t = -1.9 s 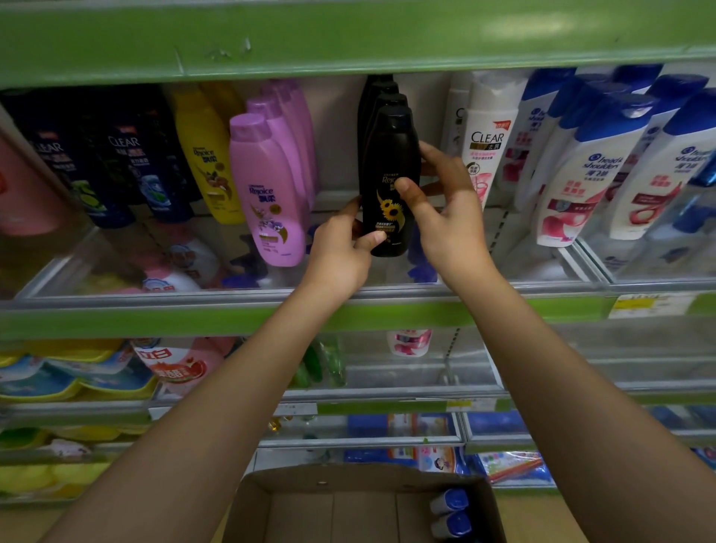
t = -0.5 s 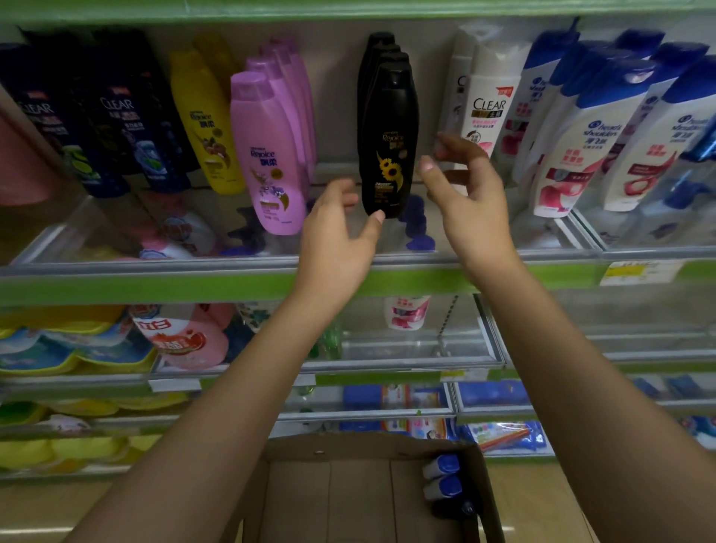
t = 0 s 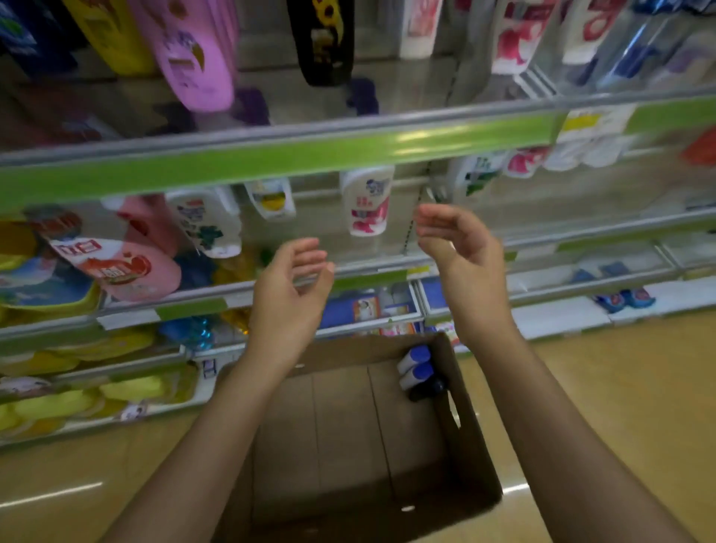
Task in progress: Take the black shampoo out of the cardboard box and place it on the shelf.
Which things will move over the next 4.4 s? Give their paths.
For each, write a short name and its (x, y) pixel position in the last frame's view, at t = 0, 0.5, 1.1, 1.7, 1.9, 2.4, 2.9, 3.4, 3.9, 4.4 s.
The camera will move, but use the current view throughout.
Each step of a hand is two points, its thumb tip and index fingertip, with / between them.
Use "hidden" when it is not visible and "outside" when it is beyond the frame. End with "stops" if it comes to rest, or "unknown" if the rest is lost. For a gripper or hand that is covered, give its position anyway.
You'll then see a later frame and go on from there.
black sunflower shampoo bottle: (426, 387) (426, 387) (422, 383) (412, 402) (392, 390) (345, 351) (297, 281) (295, 214) (282, 158) (328, 106)
left hand: (332, 263)/(323, 240) (356, 390)/(354, 374) (369, 432)/(367, 419) (368, 429)/(367, 416) (363, 427)/(355, 402) (347, 393)/(344, 361) (326, 341)/(308, 290) (336, 295)/(312, 230) (322, 270)/(285, 190) (322, 201)/(300, 156)
right hand: (427, 245)/(420, 214) (433, 367)/(430, 349) (427, 390)/(434, 368) (416, 396)/(419, 386) (397, 383)/(399, 373) (334, 296)/(349, 303) (299, 194)/(296, 211) (265, 124)/(288, 138) (297, 129)/(282, 90) (342, 74)/(337, 19)

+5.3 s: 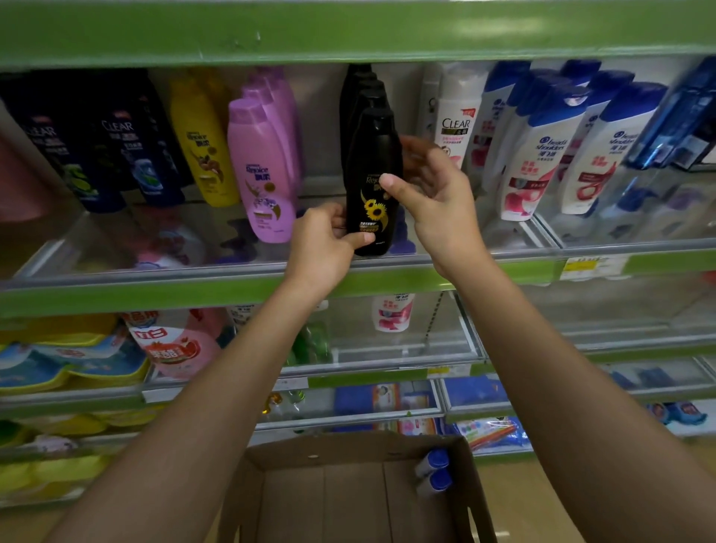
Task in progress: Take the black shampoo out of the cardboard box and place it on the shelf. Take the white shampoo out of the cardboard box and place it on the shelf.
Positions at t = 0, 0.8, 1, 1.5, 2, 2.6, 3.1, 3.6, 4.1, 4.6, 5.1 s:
black sunflower shampoo bottle: (374, 183) (372, 168) (371, 167) (371, 179) stops
white Head & Shoulders bottle with blue cap: (434, 484) (434, 484) (434, 484) (434, 484) (434, 484) (434, 484) (434, 484) (435, 480) (428, 487) (389, 462) (361, 451)
left hand: (371, 231)/(360, 209) (368, 219)/(353, 206) (368, 217)/(353, 204) (363, 225)/(336, 203) (379, 366)/(377, 351) (385, 482)/(387, 468) (379, 508)/(380, 500) (362, 534)/(361, 524) (366, 522)/(369, 512) (314, 472)/(339, 487) (315, 497)/(330, 466)
right hand: (386, 183)/(398, 150) (386, 169)/(398, 132) (384, 168)/(396, 132) (387, 186)/(414, 143) (464, 307)/(452, 294) (468, 448)/(459, 444) (447, 474)/(454, 466) (422, 479)/(440, 468) (427, 487)/(437, 473) (407, 458)/(412, 451) (391, 395)/(375, 386)

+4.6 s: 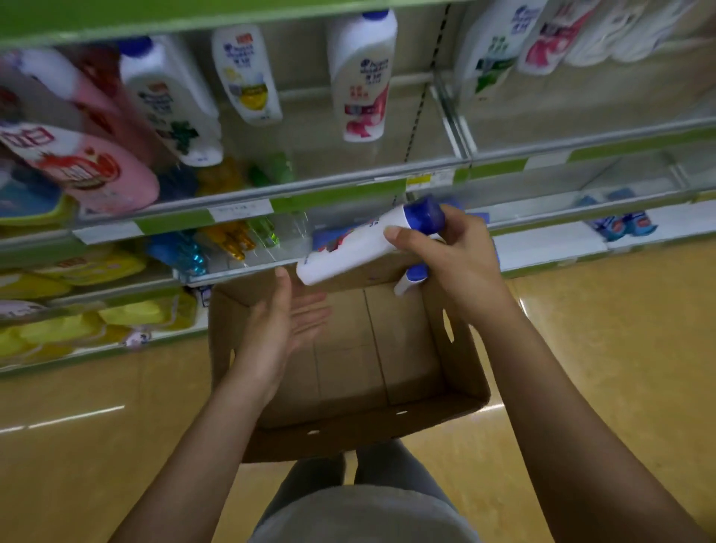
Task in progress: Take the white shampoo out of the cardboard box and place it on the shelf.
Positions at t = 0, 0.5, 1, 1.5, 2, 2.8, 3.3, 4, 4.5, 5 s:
white Head & Shoulders bottle with blue cap: (369, 242) (321, 201) (220, 82) outside outside outside outside outside outside outside
left hand: (285, 266)/(317, 282) (274, 247)/(295, 231) (178, 183)/(229, 152) (24, 123)/(128, 96) (296, 193)/(319, 130) outside outside outside outside outside
right hand: (389, 233)/(394, 226) (365, 104)/(341, 114) outside outside outside outside outside outside outside outside

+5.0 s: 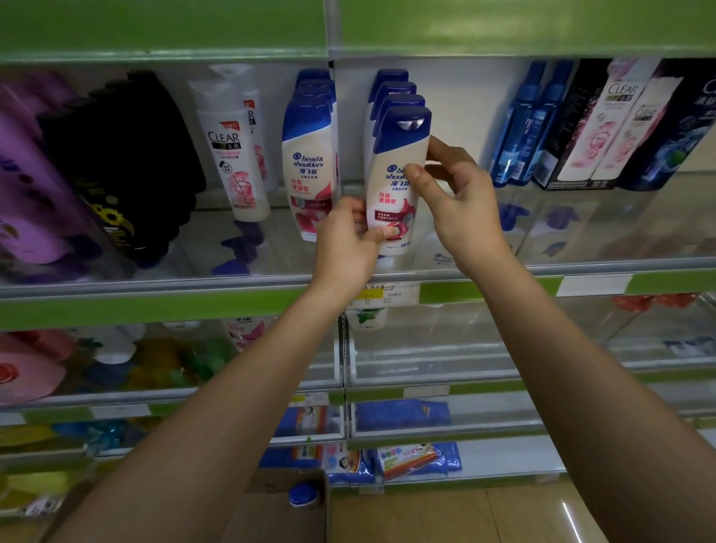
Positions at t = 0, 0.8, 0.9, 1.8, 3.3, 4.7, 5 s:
white Head & Shoulders bottle with blue cap: (303, 497) (303, 497) (303, 497) (303, 497) (251, 504) outside (71, 497)
left hand: (396, 222)/(378, 206) (340, 251)/(326, 226) (313, 268)/(304, 248) (122, 528)/(127, 511) (189, 513)/(195, 505) outside outside/(60, 522)
right hand: (410, 166)/(416, 139) (408, 187)/(435, 172) (401, 209)/(427, 195) (230, 490)/(246, 477) (245, 501)/(264, 489) outside/(5, 484) (89, 453)/(111, 413)

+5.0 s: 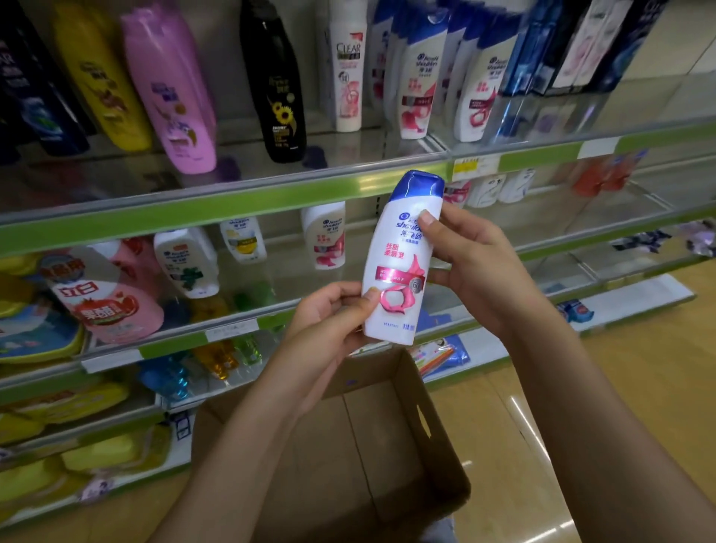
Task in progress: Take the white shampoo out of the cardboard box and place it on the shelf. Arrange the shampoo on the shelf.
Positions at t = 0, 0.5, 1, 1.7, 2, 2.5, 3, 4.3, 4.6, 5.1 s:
white Head & Shoulders bottle with blue cap: (403, 257) (511, 122) (523, 61) (509, 79) (507, 81) (511, 75) stops
white Head & Shoulders bottle with blue cap: (422, 76) (422, 76) (422, 76) (422, 76) (422, 76) (422, 76) (418, 75) (439, 93) (441, 92) (451, 83)
left hand: (377, 296)/(378, 290) (499, 165)/(481, 156) (508, 107)/(494, 95) (499, 120)/(484, 105) (498, 122)/(482, 108) (438, 113)/(419, 100) (413, 113)/(384, 101) (442, 126)/(428, 117) (440, 122)/(415, 111) (356, 115)/(340, 112)
right hand: (422, 219)/(405, 210) (519, 92)/(508, 82) (536, 43)/(528, 28) (523, 62)/(525, 42) (524, 65)/(522, 51) (541, 60)/(549, 43) (442, 28)/(445, 0) (465, 48)/(470, 18) (466, 45)/(481, 6) (380, 56)/(374, 29)

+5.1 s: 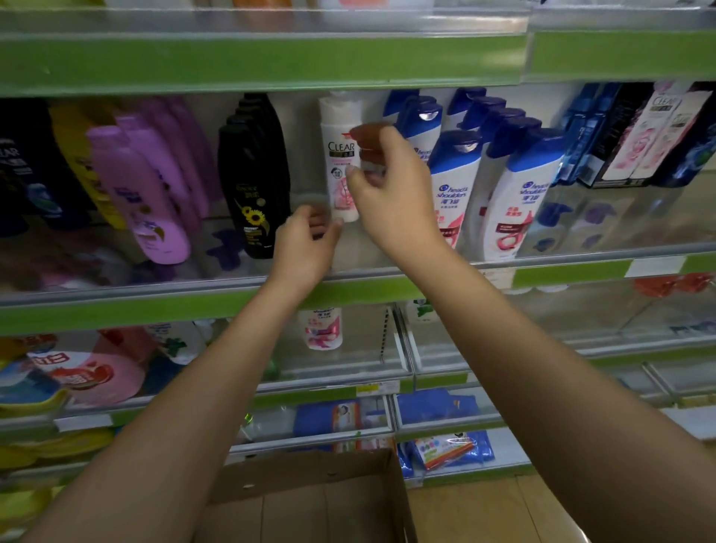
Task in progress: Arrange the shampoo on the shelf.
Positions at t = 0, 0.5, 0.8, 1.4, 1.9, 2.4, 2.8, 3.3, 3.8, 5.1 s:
black sunflower shampoo bottle: (247, 193) (247, 193) (247, 193) (247, 193) (247, 193) (247, 193) (247, 193) (247, 194) (252, 197) (220, 223)
white Clear shampoo bottle: (342, 159) (342, 158) (343, 159) (351, 179) (355, 201) (354, 202) (356, 198) stops
left hand: (338, 218)/(326, 210) (340, 190)/(322, 176) (343, 185)/(338, 182) (351, 210)/(341, 202) (356, 229)/(345, 219) (358, 236)/(345, 223) (252, 229)/(236, 226) (252, 233)/(225, 211) (254, 230)/(248, 220) (166, 262)/(157, 251)
right hand: (354, 171)/(352, 141) (334, 127)/(348, 103) (345, 131)/(351, 108) (364, 155)/(360, 119) (360, 158)/(369, 135) (364, 167)/(368, 132) (306, 169)/(291, 124) (236, 167)/(246, 120) (252, 175)/(254, 127) (212, 210)/(242, 138)

